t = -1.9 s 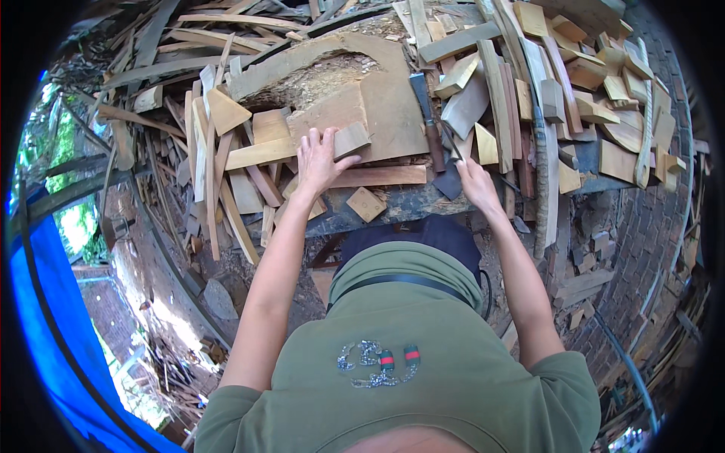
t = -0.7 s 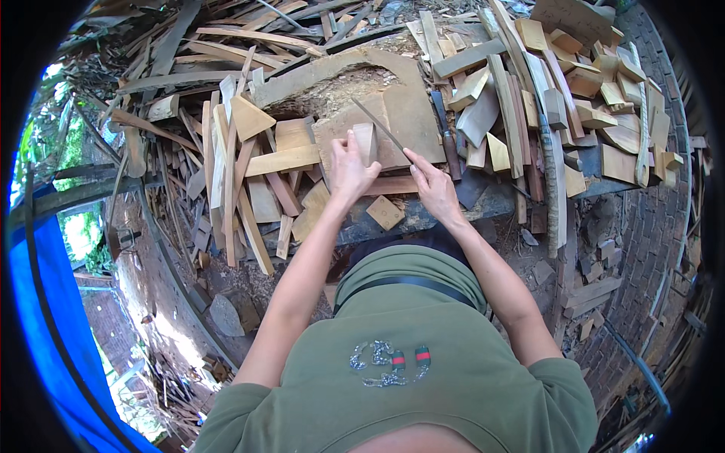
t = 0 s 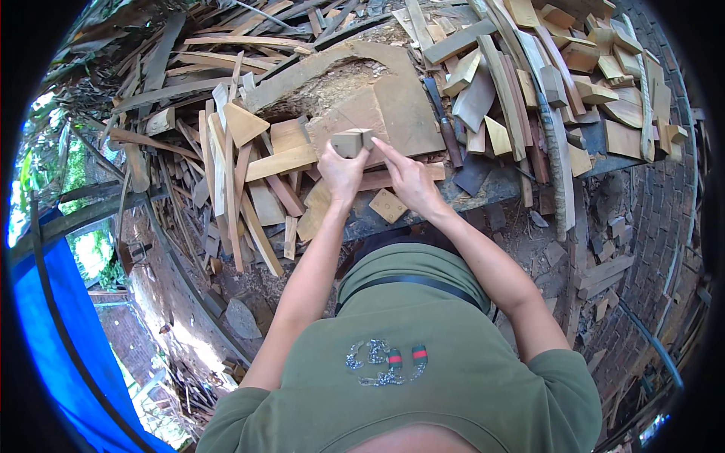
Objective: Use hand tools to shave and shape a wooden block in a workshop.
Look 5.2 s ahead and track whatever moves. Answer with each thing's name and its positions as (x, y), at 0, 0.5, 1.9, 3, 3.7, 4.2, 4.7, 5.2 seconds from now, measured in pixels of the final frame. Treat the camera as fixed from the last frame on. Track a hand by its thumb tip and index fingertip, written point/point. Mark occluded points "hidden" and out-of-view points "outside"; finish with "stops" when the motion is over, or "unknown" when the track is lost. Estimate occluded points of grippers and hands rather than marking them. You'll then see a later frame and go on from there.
small wooden block: (349, 144) (351, 149) (362, 157) (360, 156) stops
long metal file with pale wrapped handle: (369, 137) (367, 137) (365, 143) (359, 151) (369, 163) (363, 143) (367, 135) (362, 148)
left hand: (365, 146)/(344, 141) (369, 153)/(346, 148) (347, 149)/(358, 145) (346, 149)/(364, 157) (348, 152)/(347, 139) stops
right hand: (383, 163)/(373, 140) (382, 173)/(373, 150) (378, 161)/(368, 147) (379, 169)/(368, 155) (386, 183)/(375, 162) (380, 168)/(370, 148) (381, 159)/(372, 141) (379, 169)/(370, 149)

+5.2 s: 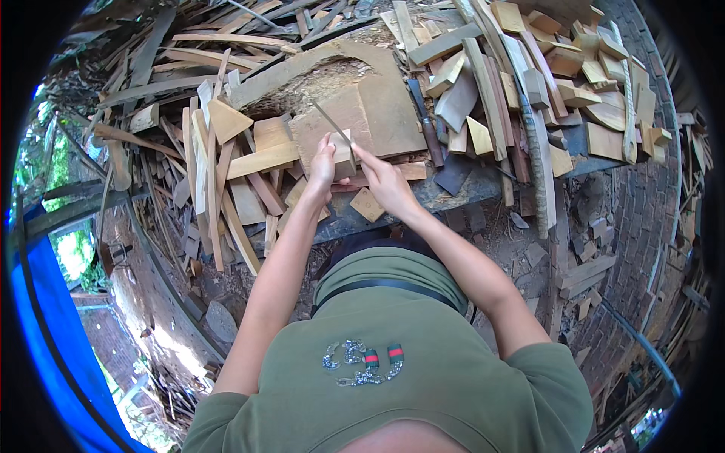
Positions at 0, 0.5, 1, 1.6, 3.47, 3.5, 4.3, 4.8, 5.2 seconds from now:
long metal file with pale wrapped handle: (350, 143) (352, 156) (353, 145) (347, 146) (347, 138) (344, 141) (356, 129) (347, 127) (352, 153)
left hand: (332, 147)/(332, 134) (333, 148)/(334, 137) (331, 146)/(333, 134) (327, 143)/(331, 133) (328, 140)/(339, 137) (327, 140)/(338, 137) (331, 144)/(331, 132) (330, 142)/(345, 144) (329, 137)/(346, 136)
right hand: (366, 165)/(357, 144) (368, 177)/(357, 154) (369, 167)/(360, 146) (366, 174)/(357, 153) (367, 166)/(354, 144) (367, 171)/(354, 150) (369, 147)/(360, 130) (364, 146)/(352, 129) (374, 180)/(360, 156)

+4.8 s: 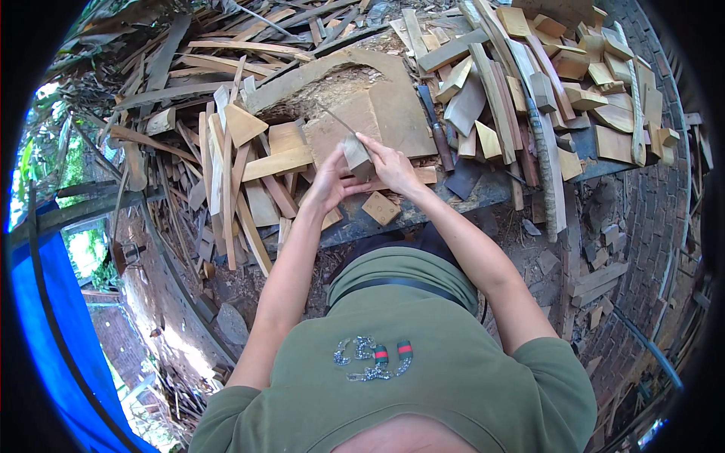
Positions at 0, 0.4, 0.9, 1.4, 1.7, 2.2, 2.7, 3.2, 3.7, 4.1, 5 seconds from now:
long metal file with pale wrapped handle: (355, 134) (359, 158) (359, 157) (348, 149) (355, 148) (371, 133) (363, 133) (354, 137) (360, 147) (368, 142) (369, 128)
left hand: (339, 149)/(354, 151) (338, 143)/(355, 143) (342, 145)/(357, 145) (342, 146)/(360, 151) (347, 154)/(355, 147) (350, 146)/(348, 133) stops
right hand: (371, 151)/(360, 135) (381, 184)/(367, 161) (382, 181)/(368, 159) (371, 170)/(356, 151) (368, 160)/(356, 145) (383, 152)/(375, 132) (373, 159)/(364, 137) (371, 160)/(361, 140) (377, 168)/(367, 148) (382, 162)/(372, 143) (377, 152)/(370, 133)

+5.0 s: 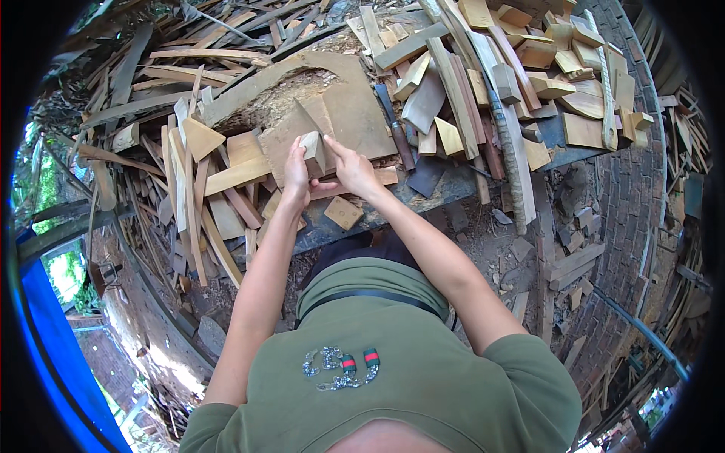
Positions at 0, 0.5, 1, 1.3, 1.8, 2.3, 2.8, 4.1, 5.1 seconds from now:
long metal file with pale wrapped handle: (323, 135) (309, 145) (314, 158) (309, 153) (309, 154) (319, 136) (304, 140) (312, 154) (335, 145)
left hand: (299, 150)/(300, 138) (296, 152)/(297, 141) (298, 151)/(300, 141) (296, 151)/(302, 142) (291, 148)/(303, 144) (291, 148)/(301, 139) (290, 150)/(300, 141) (298, 152)/(307, 145) (315, 163)/(295, 145)
right hand: (332, 159)/(324, 140) (331, 166)/(320, 145) (333, 178)/(319, 157) (332, 180)/(318, 155) (331, 177)/(316, 155) (332, 160)/(320, 140) (325, 166)/(313, 144) (333, 177)/(317, 155) (342, 152)/(332, 156)

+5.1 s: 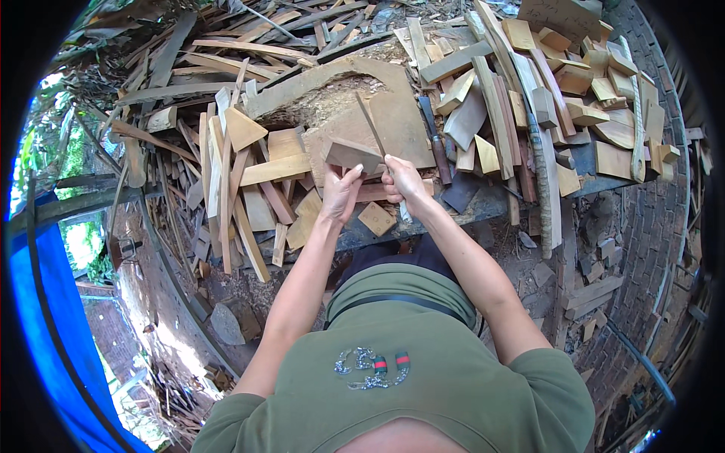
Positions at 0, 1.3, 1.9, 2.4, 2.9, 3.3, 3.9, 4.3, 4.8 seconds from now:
small wooden block: (353, 156) (356, 166) (359, 172) (358, 172) (355, 174) (354, 173) (371, 149) stops
long metal file with pale wrapped handle: (382, 151) (359, 169) (411, 145) (427, 150) (422, 164) stops
wide chisel with brown wooden handle: (435, 138) (435, 138) (435, 138) (435, 138) (431, 128) (430, 136) (415, 198) (396, 208) (394, 216)
left hand: (360, 165)/(342, 145) (344, 157)/(361, 160) (349, 164)/(349, 152) (364, 165)/(355, 161) (349, 165)/(354, 168) (348, 168)/(350, 158) (367, 145)/(350, 127) (368, 127)/(361, 112) (364, 125)/(360, 114)
right hand: (387, 158)/(377, 161) (380, 194)/(368, 172) (412, 160)/(411, 143) (425, 166)/(428, 153) (431, 160)/(435, 139) (432, 159)/(441, 134) (418, 197)/(415, 168) (405, 186)/(396, 188) (387, 188)/(394, 162)

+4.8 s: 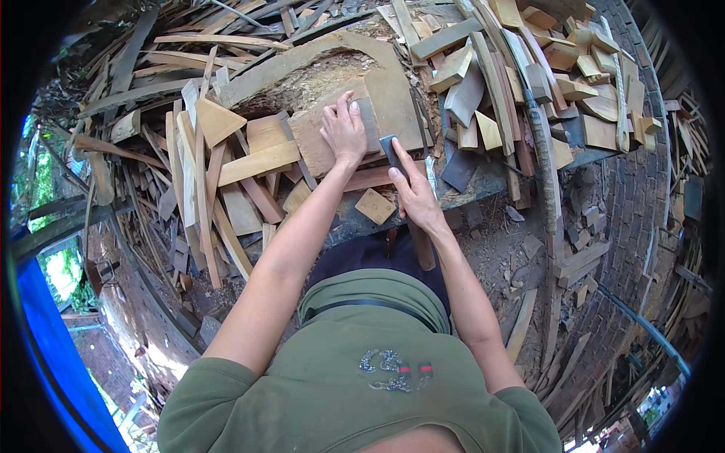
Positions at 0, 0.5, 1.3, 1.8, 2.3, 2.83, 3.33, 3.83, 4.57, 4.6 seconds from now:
wide chisel with brown wooden handle: (409, 202) (413, 195) (395, 182) (395, 167) (396, 159) (397, 168) (397, 151) (397, 164) (397, 158) (398, 165)
right hand: (392, 172)/(396, 142) (396, 169)/(397, 136) (381, 154)/(380, 130) (379, 144)/(376, 118) (380, 136)/(376, 113) (378, 142)/(374, 118) (379, 125)/(376, 103) (378, 138)/(375, 113) (381, 130)/(376, 106) (381, 138)/(375, 113)

